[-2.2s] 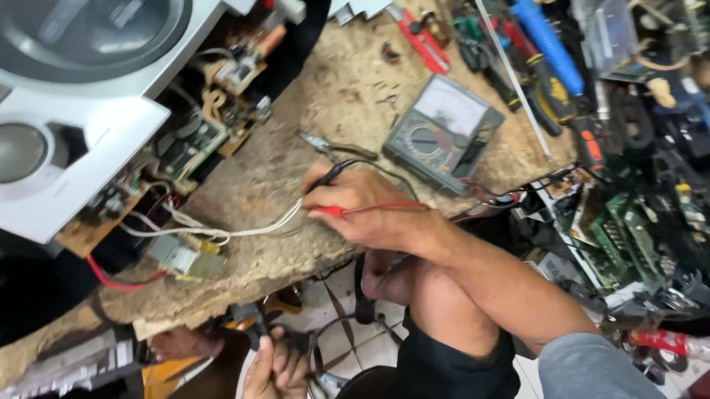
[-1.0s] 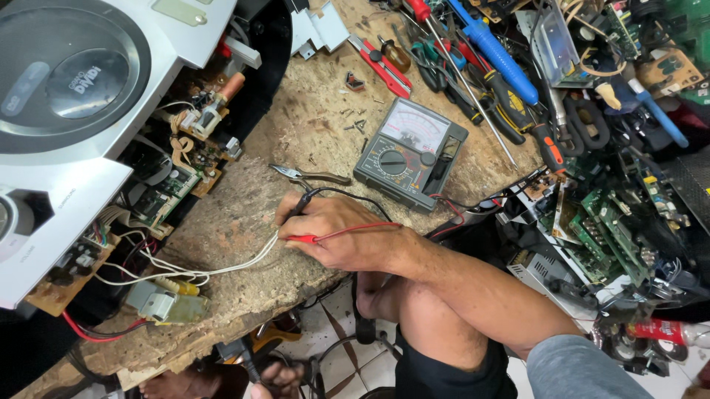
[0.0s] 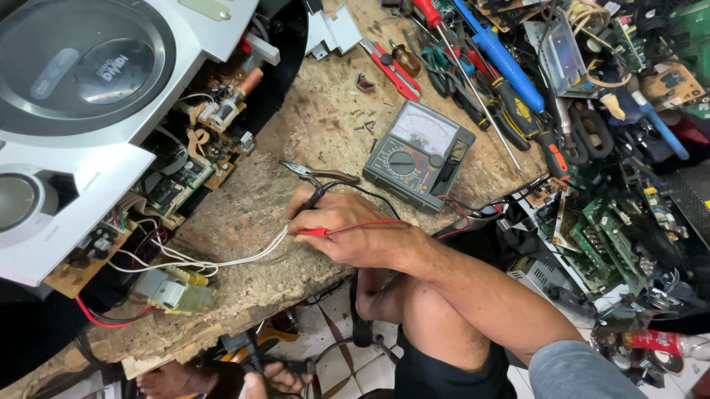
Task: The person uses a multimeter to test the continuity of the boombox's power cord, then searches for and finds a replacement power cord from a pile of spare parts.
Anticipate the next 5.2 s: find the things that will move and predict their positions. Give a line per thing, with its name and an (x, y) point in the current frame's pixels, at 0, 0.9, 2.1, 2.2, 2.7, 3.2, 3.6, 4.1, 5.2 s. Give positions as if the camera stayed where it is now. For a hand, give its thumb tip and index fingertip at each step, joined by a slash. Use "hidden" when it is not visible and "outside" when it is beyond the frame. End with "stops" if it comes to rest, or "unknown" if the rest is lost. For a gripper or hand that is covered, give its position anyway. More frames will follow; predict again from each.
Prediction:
black power plug with cord: (252, 352) (263, 344) (252, 351) (255, 349) (251, 345) (248, 349) (250, 348) (246, 348) (258, 350)
left hand: (252, 379)/(280, 367) (265, 360)/(283, 356) (256, 365)/(277, 367) (259, 362)/(279, 365) (258, 362)/(277, 355) (250, 366)/(270, 368) (250, 360)/(271, 371) (229, 344)/(247, 332) (278, 355)/(300, 345)

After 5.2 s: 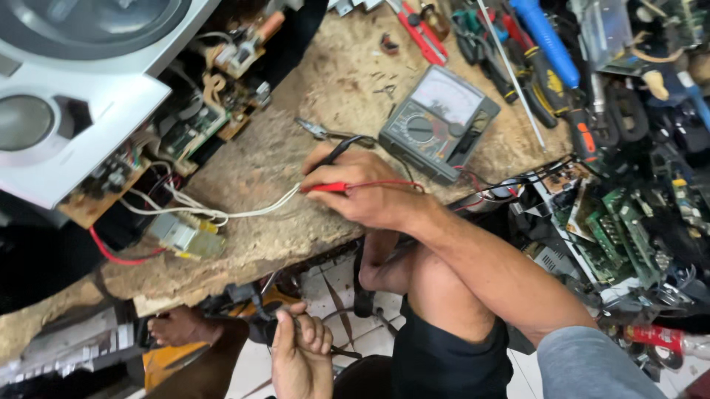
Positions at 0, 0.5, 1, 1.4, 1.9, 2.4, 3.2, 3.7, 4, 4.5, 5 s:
red multimeter probe: (330, 187) (327, 188) (325, 188) (329, 186) (332, 188) (339, 194) (343, 192) (342, 190) (332, 189) (339, 171) (373, 187)
black multimeter probe: (332, 155) (334, 154) (331, 153) (326, 156) (328, 160) (335, 165) (337, 166) (335, 161) (326, 157) (317, 167) (349, 202)
white wire connector: (298, 187) (298, 187) (298, 187) (298, 187) (298, 187) (300, 191) (298, 189) (298, 189) (295, 188) (281, 191) (281, 191)
left hand: (281, 314)/(303, 306) (273, 327)/(297, 323) (237, 336)/(252, 342) (252, 332)/(263, 333) (256, 294)/(246, 276) (300, 195)/(297, 199) (296, 194)/(298, 198) (295, 194)/(297, 200) (293, 191)/(293, 197) (206, 279)/(213, 275) (241, 300)/(236, 315)
right hand: (305, 196)/(303, 189) (307, 197)/(304, 188) (306, 197)/(303, 190) (304, 195)/(299, 189) (307, 199)/(300, 192) (315, 198)/(308, 195) (318, 199)/(311, 194) (315, 195)/(309, 191) (309, 195)/(303, 191) (315, 186)/(309, 121) (368, 213)/(374, 140)

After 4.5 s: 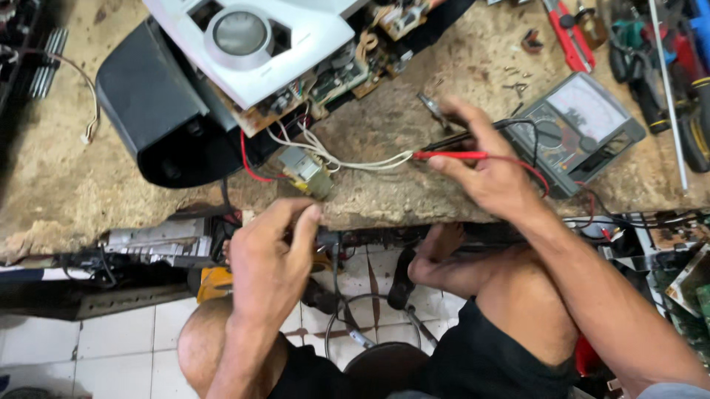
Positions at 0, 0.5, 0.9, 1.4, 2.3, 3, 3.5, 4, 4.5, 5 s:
red multimeter probe: (453, 155) (478, 181) (461, 193) (453, 196) (431, 193) stops
black multimeter probe: (446, 142) (460, 185) stops
black power plug with cord: hidden hidden hidden hidden (326, 263) (333, 256) (343, 255) (340, 255) (336, 256) (333, 252)
left hand: (319, 213)/(322, 213) (325, 246)/(314, 258) (340, 240)/(333, 247) (429, 176)/(439, 163) (325, 239)/(331, 248) (326, 238)/(331, 233) (335, 227)/(322, 232) (332, 228)/(324, 231) (329, 235)/(333, 229) (336, 254)/(337, 262)
right hand: (431, 162)/(446, 98) (471, 203)/(499, 134) (451, 196)/(478, 148) (433, 202)/(457, 150) (342, 277)/(336, 291) (334, 276)/(330, 289) (338, 278)/(349, 287) (336, 274)/(349, 280) (338, 264)/(346, 274) (334, 273)/(336, 270)

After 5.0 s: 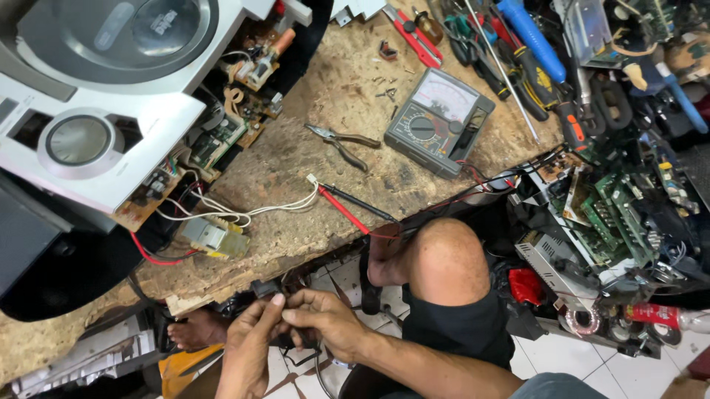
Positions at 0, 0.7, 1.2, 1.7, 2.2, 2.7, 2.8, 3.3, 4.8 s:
black power plug with cord: (277, 296) (281, 303) (292, 297) (282, 305) (289, 319) (287, 327) (288, 330) (278, 301) (277, 298)
left hand: (281, 297)/(285, 304) (280, 294)/(290, 299) (285, 297)/(297, 300) (282, 302)/(293, 306) (284, 303)/(295, 308) (279, 304)/(290, 310) (281, 304)/(292, 308) (262, 287)/(273, 285) (299, 386)/(282, 361)
right hand: (285, 316)/(286, 312) (301, 340)/(296, 347) (294, 333)/(292, 341) (279, 335)/(289, 339) (299, 330)/(306, 332) (300, 332)/(303, 336) (304, 324)/(305, 332) (280, 309)/(281, 320) (276, 310)/(274, 321)

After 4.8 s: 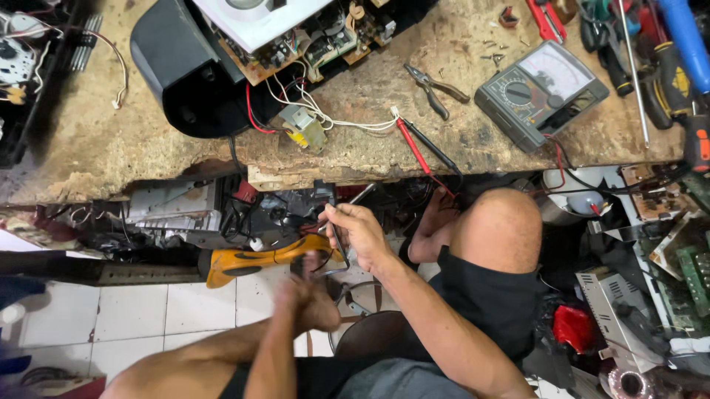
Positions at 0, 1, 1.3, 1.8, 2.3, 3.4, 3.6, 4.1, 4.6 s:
left hand: (317, 297)/(309, 275) (310, 249)/(319, 253) (320, 196)/(330, 216) (321, 190)/(336, 209) (318, 193)/(338, 201) (320, 189)/(345, 202) (320, 191)/(345, 202) (322, 186)/(348, 198) (323, 186)/(353, 191)
right hand: (326, 209)/(320, 220) (335, 196)/(333, 215) (333, 194)/(331, 206) (331, 228)/(337, 241) (344, 226)/(354, 241) (342, 223)/(348, 238) (343, 225)/(345, 232) (339, 228)/(341, 234) (345, 225)/(341, 237)

